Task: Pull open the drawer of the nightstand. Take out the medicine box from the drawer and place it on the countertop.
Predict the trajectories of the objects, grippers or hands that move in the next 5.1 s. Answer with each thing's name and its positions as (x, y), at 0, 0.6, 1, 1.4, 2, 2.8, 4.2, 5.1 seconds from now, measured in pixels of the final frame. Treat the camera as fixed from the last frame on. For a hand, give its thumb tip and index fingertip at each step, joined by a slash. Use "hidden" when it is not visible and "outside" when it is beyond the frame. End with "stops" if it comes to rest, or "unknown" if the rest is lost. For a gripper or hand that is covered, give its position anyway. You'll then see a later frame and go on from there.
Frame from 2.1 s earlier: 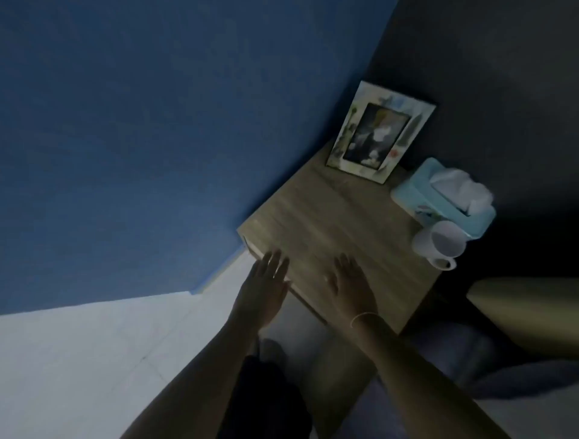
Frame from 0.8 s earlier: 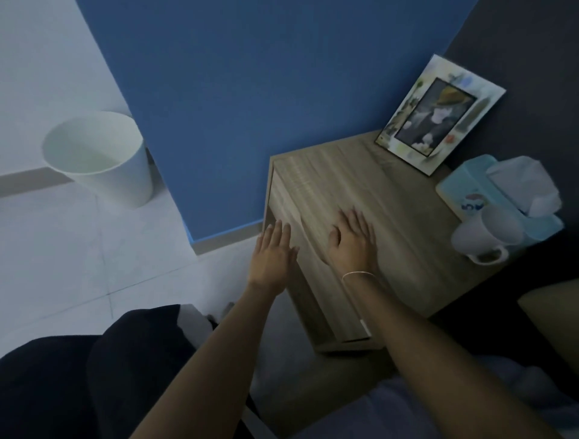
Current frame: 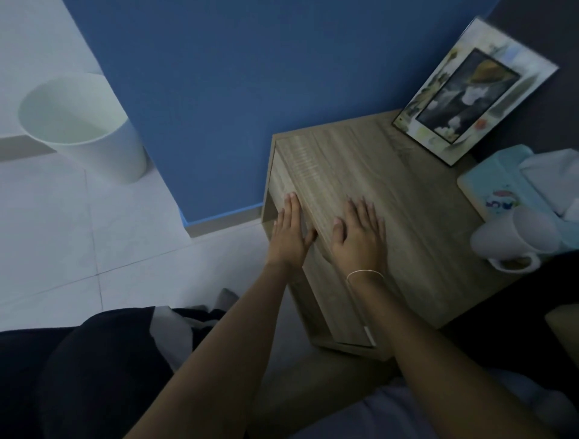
wooden nightstand drawer: (318, 267) (294, 266) (281, 270) (272, 280) stops
clear medicine box with blue handle: hidden (297, 299) (297, 299) (297, 299) (297, 299) (297, 299) (257, 271) (406, 169)
left hand: (318, 226)/(293, 195) (277, 236)/(261, 201) (242, 242)/(242, 204) (209, 250)/(210, 213) (201, 252)/(195, 217) (263, 222)/(251, 195) (251, 188)/(230, 177) (335, 147)/(314, 126)
right hand: (341, 220)/(351, 200) (342, 220)/(351, 199) (341, 221)/(351, 202) (342, 223)/(354, 202) (344, 226)/(352, 201) (238, 304)/(289, 249) (242, 295)/(318, 244) (372, 224)/(419, 168)

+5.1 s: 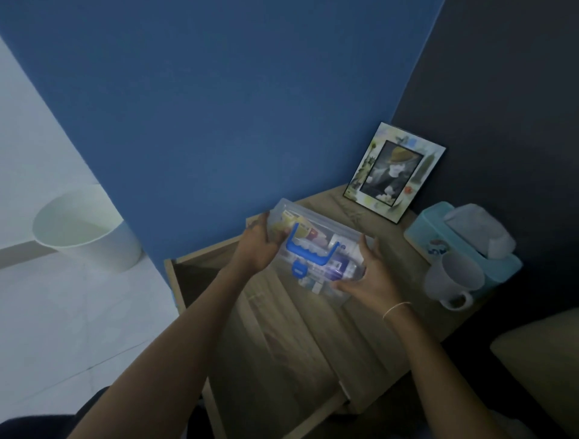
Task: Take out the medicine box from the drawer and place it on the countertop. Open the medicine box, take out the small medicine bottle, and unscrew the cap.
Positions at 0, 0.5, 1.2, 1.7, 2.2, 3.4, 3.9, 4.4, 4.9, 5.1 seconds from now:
clear medicine box with blue handle: (317, 251) (317, 237) (319, 226) (317, 224) (315, 223) (315, 223) (315, 224) (315, 224) (320, 220) (323, 214)
left hand: (289, 229)/(273, 213) (292, 238)/(286, 212) (295, 226)/(290, 200) (289, 228)/(281, 214) (307, 230)/(303, 246) (305, 233)/(305, 242) (300, 246)/(297, 243) (271, 238)/(267, 217) (277, 212)/(267, 173) (284, 201)/(278, 170)
right hand: (330, 284)/(359, 233) (326, 258)/(349, 233) (330, 244)/(349, 222) (329, 248)/(360, 218) (333, 245)/(350, 218) (333, 244)/(350, 218) (334, 245)/(350, 218) (338, 253)/(370, 234) (376, 225)/(389, 212) (371, 210)/(388, 193)

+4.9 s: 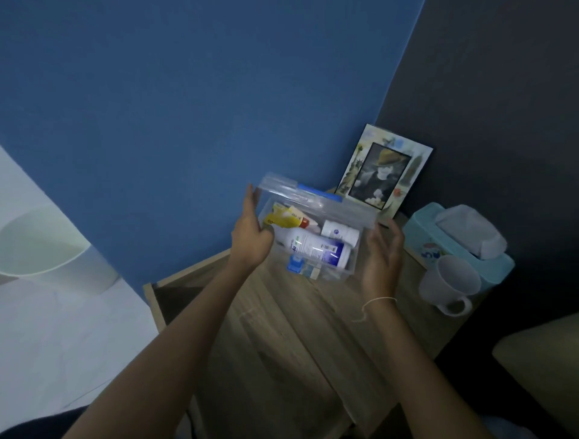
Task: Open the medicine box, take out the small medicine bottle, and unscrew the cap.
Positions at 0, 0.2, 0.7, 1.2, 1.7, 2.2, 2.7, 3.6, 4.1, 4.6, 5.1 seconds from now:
small clear medicine bottle: hidden hidden hidden hidden hidden hidden hidden hidden (321, 338) (332, 351) (344, 326)
pink bottle cap: (314, 227) (314, 227) (314, 227) (314, 227) (314, 227) (314, 227) (314, 231) (314, 238) (323, 329) (331, 339) (344, 315)
left hand: (266, 227)/(252, 185) (272, 213)/(263, 181) (281, 207)/(273, 185) (287, 215)/(280, 194) (288, 223)/(281, 198) (307, 221)/(311, 213) (324, 238)/(323, 232) (318, 245)/(324, 231) (329, 340)/(332, 318) (336, 356)/(332, 338) (349, 332)/(355, 307)
right hand: (371, 235)/(383, 220) (365, 219)/(381, 200) (348, 218)/(372, 204) (356, 223)/(374, 214) (367, 247)/(382, 233) (355, 254)/(371, 233) (352, 249)/(371, 229) (353, 259)/(368, 239) (331, 329)/(319, 328) (339, 339)/(322, 341) (354, 319)/(339, 316)

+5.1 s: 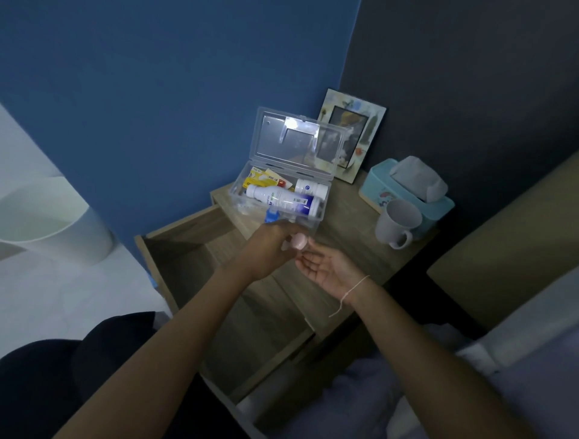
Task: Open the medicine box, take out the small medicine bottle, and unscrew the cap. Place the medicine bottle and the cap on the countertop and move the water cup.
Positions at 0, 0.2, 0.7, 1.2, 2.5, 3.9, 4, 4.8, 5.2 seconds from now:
small clear medicine bottle: (299, 249) (299, 254) (303, 256) (302, 260) (319, 261) (320, 273) stops
pink bottle cap: (299, 241) (298, 246) (304, 247) (303, 252) (295, 251) (301, 263) stops
white mug: (398, 224) (398, 224) (398, 224) (398, 224) (398, 224) (398, 224) (398, 224) (399, 221) (386, 222)
left hand: (301, 252)/(307, 233) (301, 256)/(304, 243) (305, 255)/(313, 241) (304, 257)/(309, 246) (298, 255)/(296, 241) (297, 272)/(299, 253) (298, 268)/(299, 249) (318, 234)/(321, 202) (310, 238)/(316, 206)
right hand: (306, 243)/(296, 244) (305, 247)/(295, 249) (309, 249)/(303, 246) (308, 258)/(303, 251) (309, 267)/(317, 254) (306, 273)/(326, 253) (308, 267)/(332, 250) (382, 233)/(410, 228) (385, 231)/(386, 233)

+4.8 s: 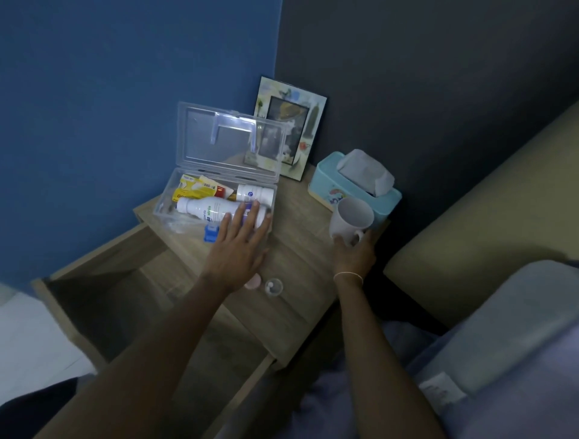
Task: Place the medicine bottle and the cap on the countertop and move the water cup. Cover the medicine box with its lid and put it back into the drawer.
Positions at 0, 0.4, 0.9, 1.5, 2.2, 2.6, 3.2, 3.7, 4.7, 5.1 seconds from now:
clear medicine box with blue handle: (221, 196) (221, 196) (221, 196) (221, 196) (221, 196) (230, 194) (225, 195) (222, 204) (223, 207) (214, 207)
white mug: (351, 220) (338, 223) (299, 240) (299, 255) (294, 259) stops
left hand: (268, 248)/(267, 211) (259, 254)/(262, 216) (236, 264)/(237, 224) (237, 262)/(236, 223) (188, 227)/(173, 189) (193, 168)/(178, 140) (165, 143)/(175, 140) (166, 176)/(172, 177) (169, 200)/(158, 180) (181, 241)/(157, 220)
right hand: (336, 235)/(362, 226) (338, 234)/(339, 235) (298, 258)/(313, 245) (298, 272)/(313, 259) (243, 214)/(273, 182) (248, 167)/(278, 142) (281, 135)/(274, 146) (253, 185)/(260, 188) (243, 205)/(266, 185) (230, 195)/(242, 172)

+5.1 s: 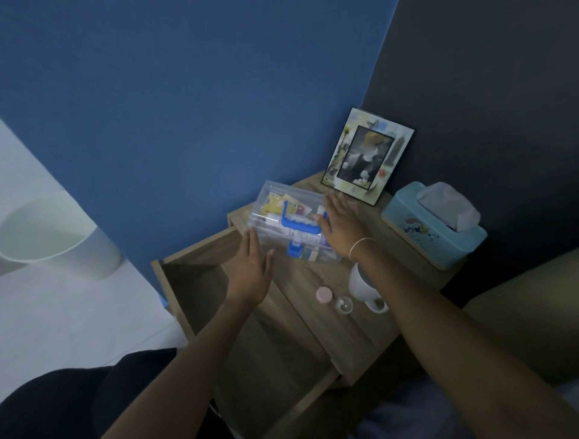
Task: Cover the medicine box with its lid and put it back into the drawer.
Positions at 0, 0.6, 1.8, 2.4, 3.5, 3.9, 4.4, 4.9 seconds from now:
clear medicine box with blue handle: (297, 222) (295, 223) (293, 222) (293, 222) (299, 222) (256, 238) (227, 287) (232, 299)
left hand: (271, 249)/(253, 227) (286, 252)/(291, 244) (296, 243)/(292, 253) (297, 241)/(294, 251) (269, 203)/(260, 202) (217, 208)/(212, 202) (205, 261)/(192, 246) (216, 273)/(209, 255)
right hand: (316, 214)/(327, 193) (318, 214)/(328, 194) (319, 214)/(328, 194) (319, 214)/(328, 195) (323, 210)/(354, 202) (289, 235)/(321, 214) (229, 311)/(277, 267) (231, 337)/(268, 297)

